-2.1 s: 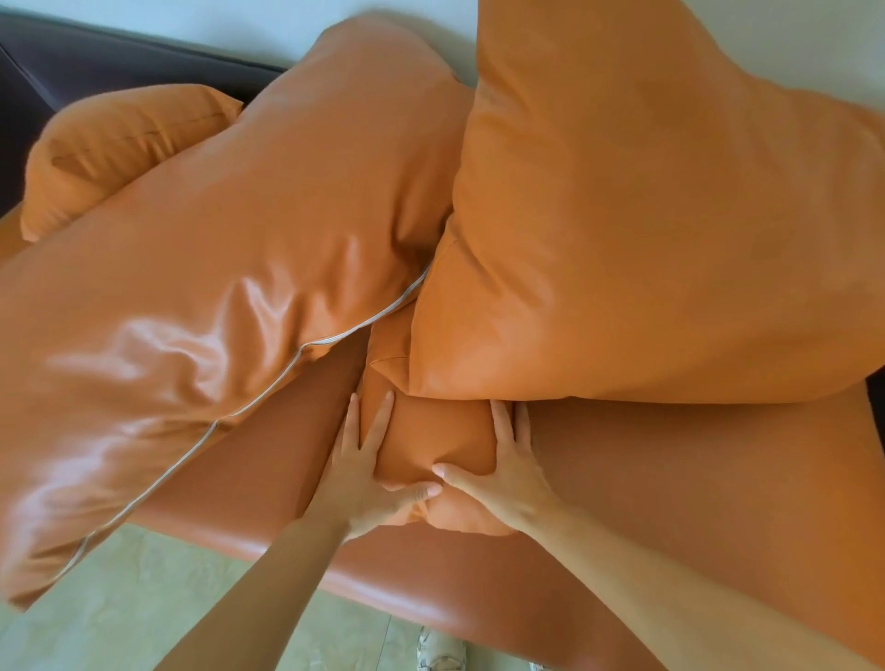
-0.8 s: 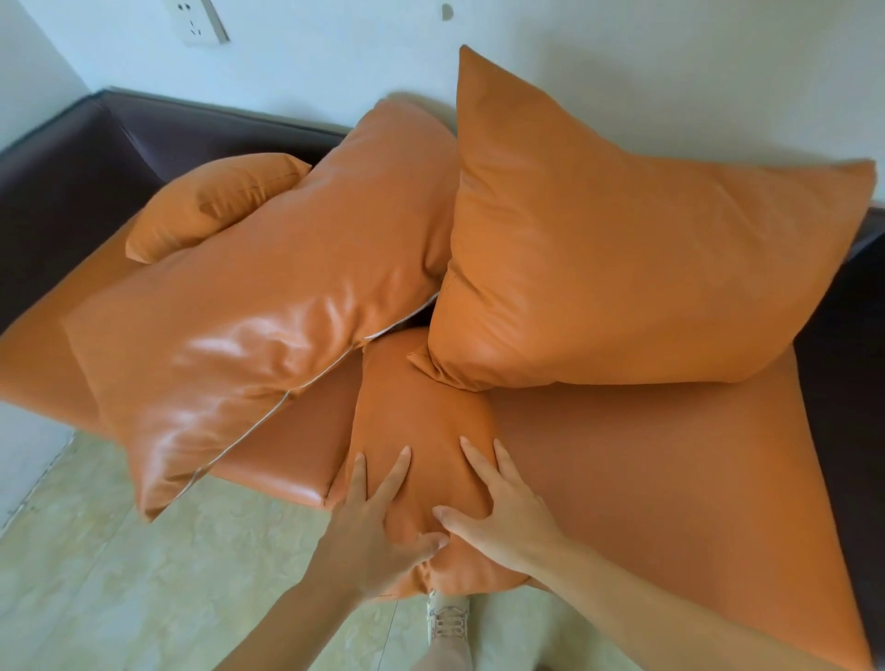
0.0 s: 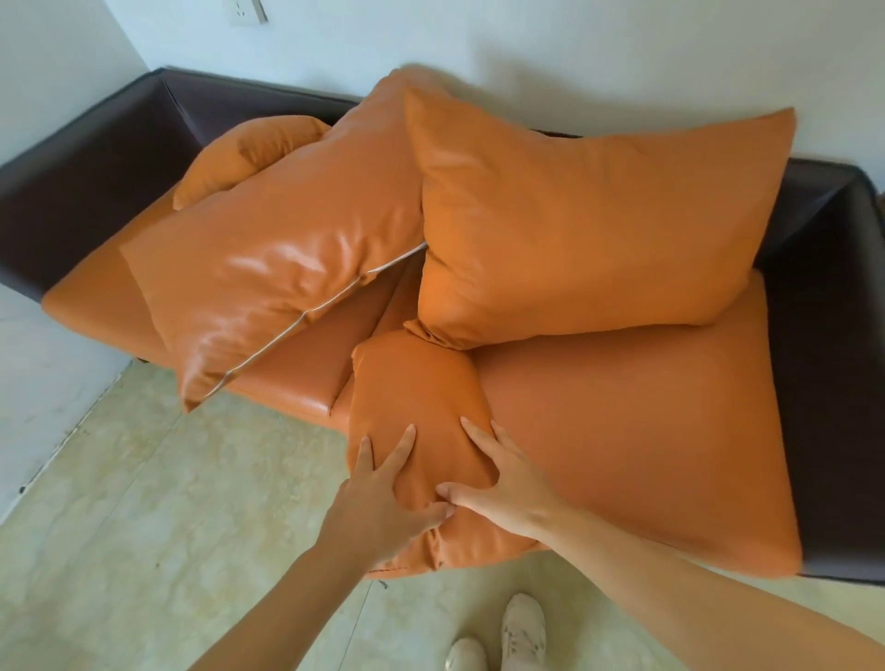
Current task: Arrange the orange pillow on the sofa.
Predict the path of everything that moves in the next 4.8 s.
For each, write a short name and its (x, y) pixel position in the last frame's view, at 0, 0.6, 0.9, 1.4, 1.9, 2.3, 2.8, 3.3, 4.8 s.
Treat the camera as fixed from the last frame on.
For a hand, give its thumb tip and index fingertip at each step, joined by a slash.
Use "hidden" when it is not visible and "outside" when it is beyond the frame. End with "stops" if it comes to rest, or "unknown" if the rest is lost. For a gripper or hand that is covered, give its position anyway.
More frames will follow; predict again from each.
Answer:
small orange pillow: (431, 454) (533, 595) (779, 581) (849, 485) (767, 469) (755, 461) (792, 464) outside outside
left hand: (456, 508)/(413, 419) (543, 610)/(525, 493) (732, 600)/(697, 484) (806, 553)/(758, 447) (716, 587)/(669, 448) (693, 510)/(642, 404) (739, 505)/(683, 404) (825, 509)/(777, 398) (813, 438)/(806, 340)
right hand: (437, 488)/(460, 413) (536, 600)/(564, 504) (741, 585)/(741, 488) (807, 532)/(831, 464) (674, 445)/(692, 406) (668, 451)/(691, 402) (718, 472)/(741, 410) (790, 443)/(824, 389) (829, 367)/(823, 328)

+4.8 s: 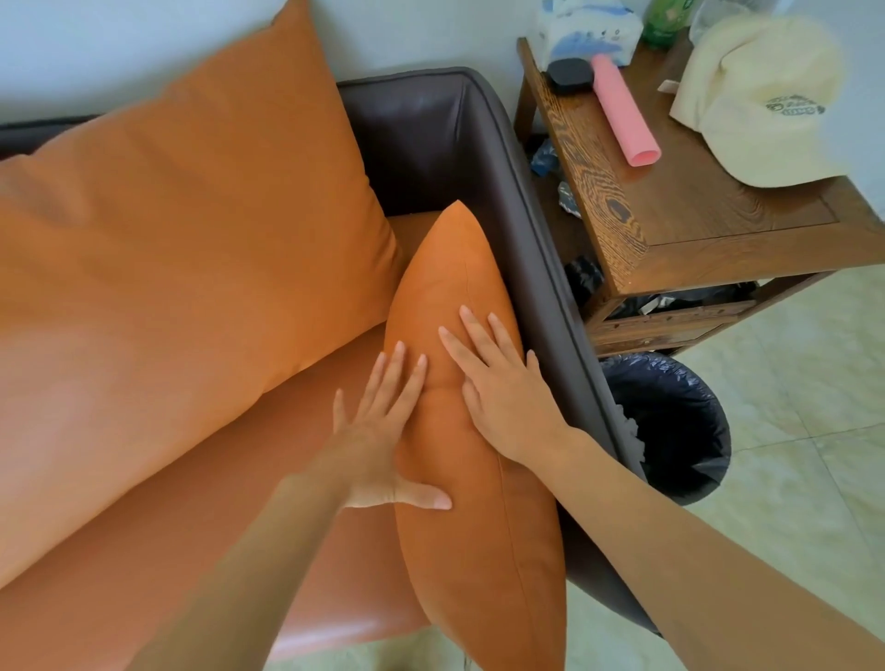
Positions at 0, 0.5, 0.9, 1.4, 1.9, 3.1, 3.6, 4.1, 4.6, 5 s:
small orange pillow: (473, 443) (482, 439) (474, 442) (474, 459) (459, 476) outside outside hidden hidden hidden
left hand: (456, 508)/(423, 355) (480, 494)/(419, 350) (462, 565)/(421, 393) (473, 549)/(419, 397) (454, 539)/(399, 426) outside outside unknown
right hand: (467, 375)/(445, 324) (449, 394)/(445, 340) (431, 475)/(429, 377) (429, 462)/(430, 372) (417, 462)/(427, 387) outside outside outside outside outside

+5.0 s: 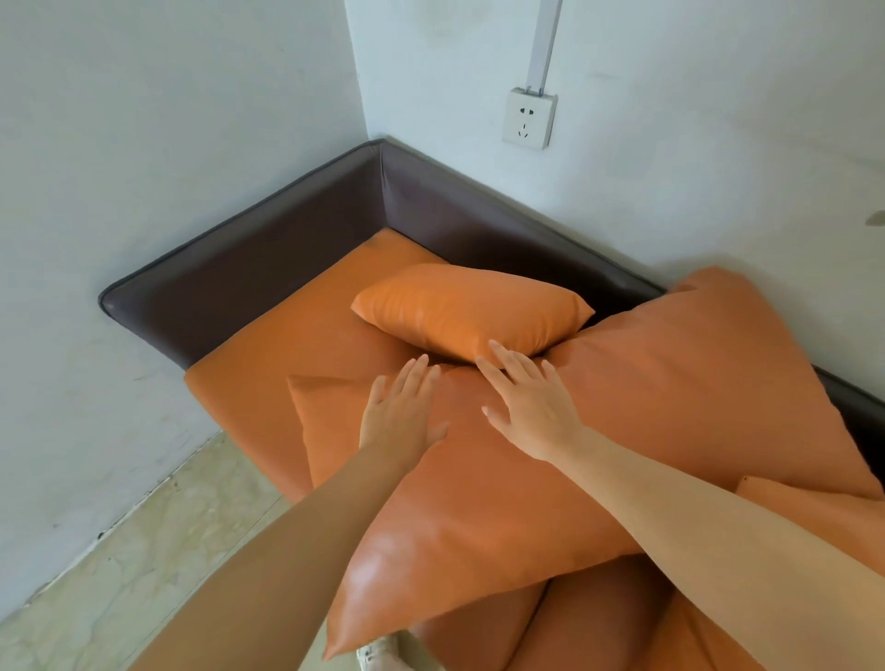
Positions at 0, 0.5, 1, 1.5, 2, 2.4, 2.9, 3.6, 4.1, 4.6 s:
small orange pillow: (473, 313) (473, 313) (465, 309) (469, 306) (464, 300) (421, 300) (382, 315) (388, 315) (338, 301) (332, 297)
left hand: (451, 411)/(433, 354) (436, 358)/(443, 314) (437, 349)/(465, 294) (442, 345)/(470, 279) (441, 309)/(469, 270) (412, 297)/(444, 277) (354, 321)/(371, 283) (354, 333)/(364, 279) (301, 312)/(299, 284) (302, 307)/(295, 262)
right hand: (486, 409)/(481, 357) (476, 370)/(467, 328) (484, 357)/(475, 314) (502, 346)/(489, 300) (506, 346)/(491, 299) (480, 325)/(470, 279) (411, 337)/(411, 301) (382, 333)/(392, 284) (341, 292)/(333, 275) (335, 325)/(319, 264)

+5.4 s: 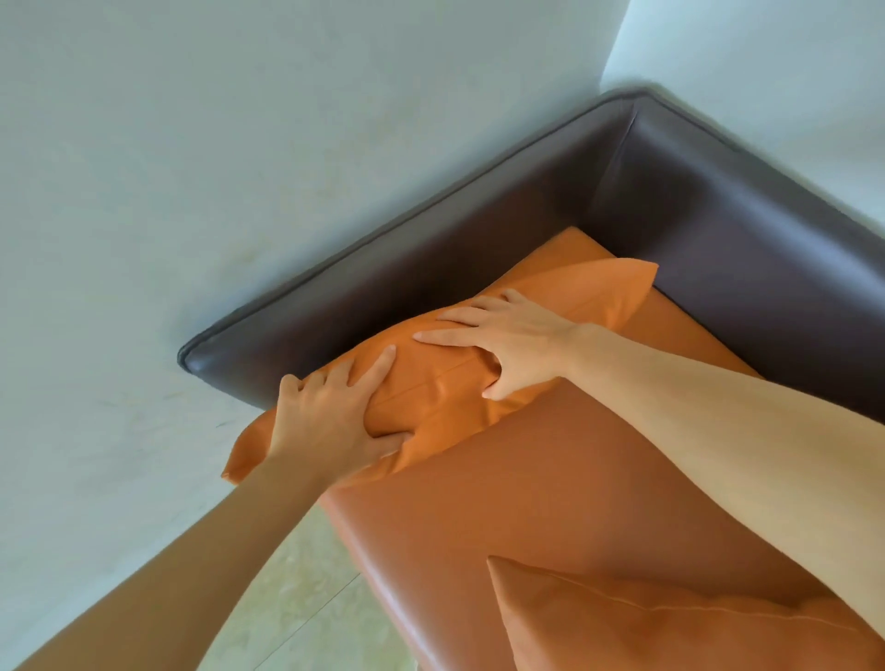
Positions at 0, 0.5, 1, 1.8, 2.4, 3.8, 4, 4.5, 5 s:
small orange pillow: (436, 374) (410, 373) (407, 374) (401, 354) (400, 368) (388, 350) stops
large orange pillow with white zipper: (678, 629) (678, 629) (678, 629) (678, 629) (678, 629) (678, 629) (678, 629) (678, 629) outside
left hand: (406, 441)/(382, 354) (400, 448)/(387, 350) (375, 420)/(358, 322) (376, 424)/(356, 338) (391, 446)/(359, 336) (438, 474)/(438, 385) (553, 524)/(539, 435) outside/(747, 607) outside/(757, 599)
right hand: (486, 380)/(434, 322) (449, 413)/(374, 329) (424, 353)/(375, 314) (431, 417)/(375, 333) (420, 433)/(369, 319) (496, 415)/(478, 348) (615, 451)/(603, 392) outside outside

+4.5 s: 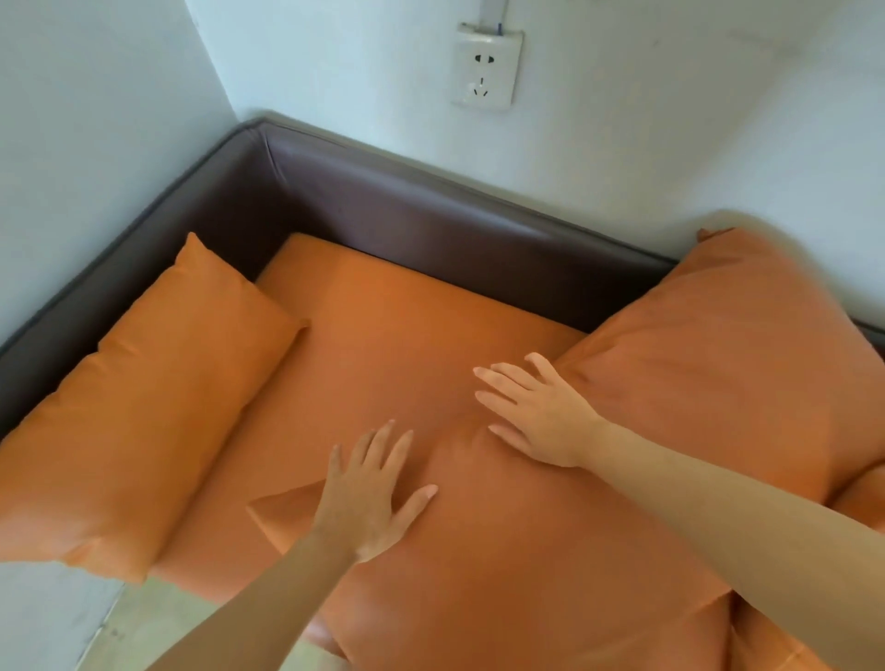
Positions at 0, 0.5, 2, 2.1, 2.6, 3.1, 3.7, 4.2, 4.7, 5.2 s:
large orange pillow with white zipper: (608, 477) (620, 465) (537, 393) (530, 389) (493, 374) (488, 366) (514, 278) (492, 233) (465, 277) (457, 280)
left hand: (433, 481)/(408, 438) (475, 483)/(431, 430) (430, 300)/(418, 285) (428, 289)/(423, 266) (416, 331)/(413, 289) (369, 260)/(358, 226) (414, 132)/(378, 130) (388, 46)/(352, 40) (320, 173)/(308, 139) (361, 211)/(371, 170)
right hand: (496, 425)/(488, 401) (551, 434)/(530, 382) (550, 319)/(558, 323) (546, 307)/(552, 311) (496, 338)/(512, 302) (512, 298)/(526, 271) (599, 203)/(604, 222) (576, 149)/(587, 168) (465, 211)/(481, 214) (418, 261)/(429, 223)

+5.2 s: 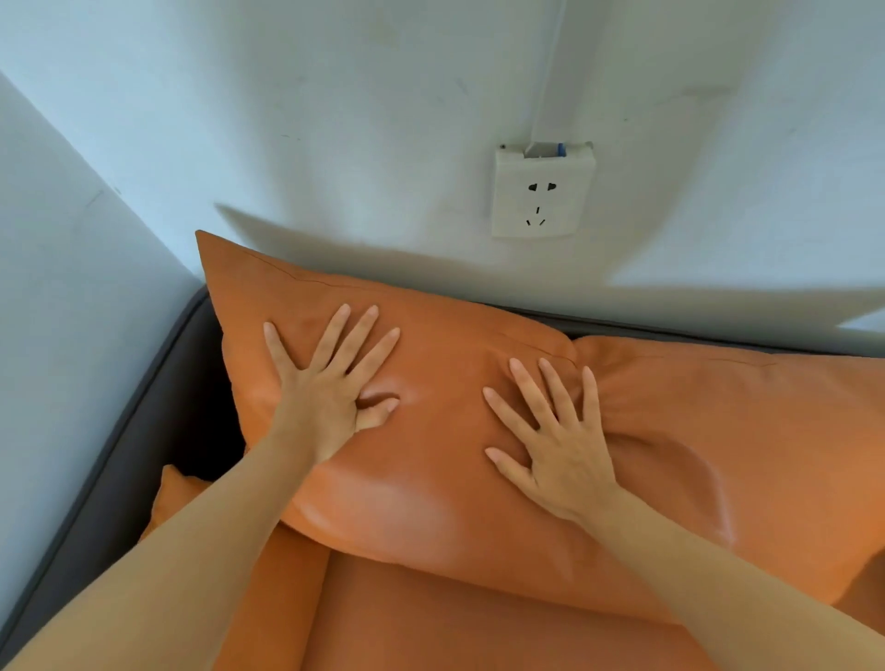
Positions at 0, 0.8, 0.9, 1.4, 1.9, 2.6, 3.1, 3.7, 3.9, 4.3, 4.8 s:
large orange pillow with white zipper: (539, 450) (533, 435) (525, 431) (521, 424) (517, 421) (515, 420) (497, 426) stops
left hand: (398, 399)/(395, 334) (493, 511)/(505, 412) (501, 501)/(509, 403) (510, 503)/(515, 415) (499, 496)/(461, 402) (495, 497)/(464, 405) (546, 567)/(558, 486) outside outside outside outside
right hand: (490, 447)/(490, 389) (608, 506)/(626, 431) (613, 485)/(626, 413) (607, 498)/(620, 421) (633, 507)/(662, 432) (619, 500)/(634, 432) (707, 605)/(694, 537) outside outside outside outside

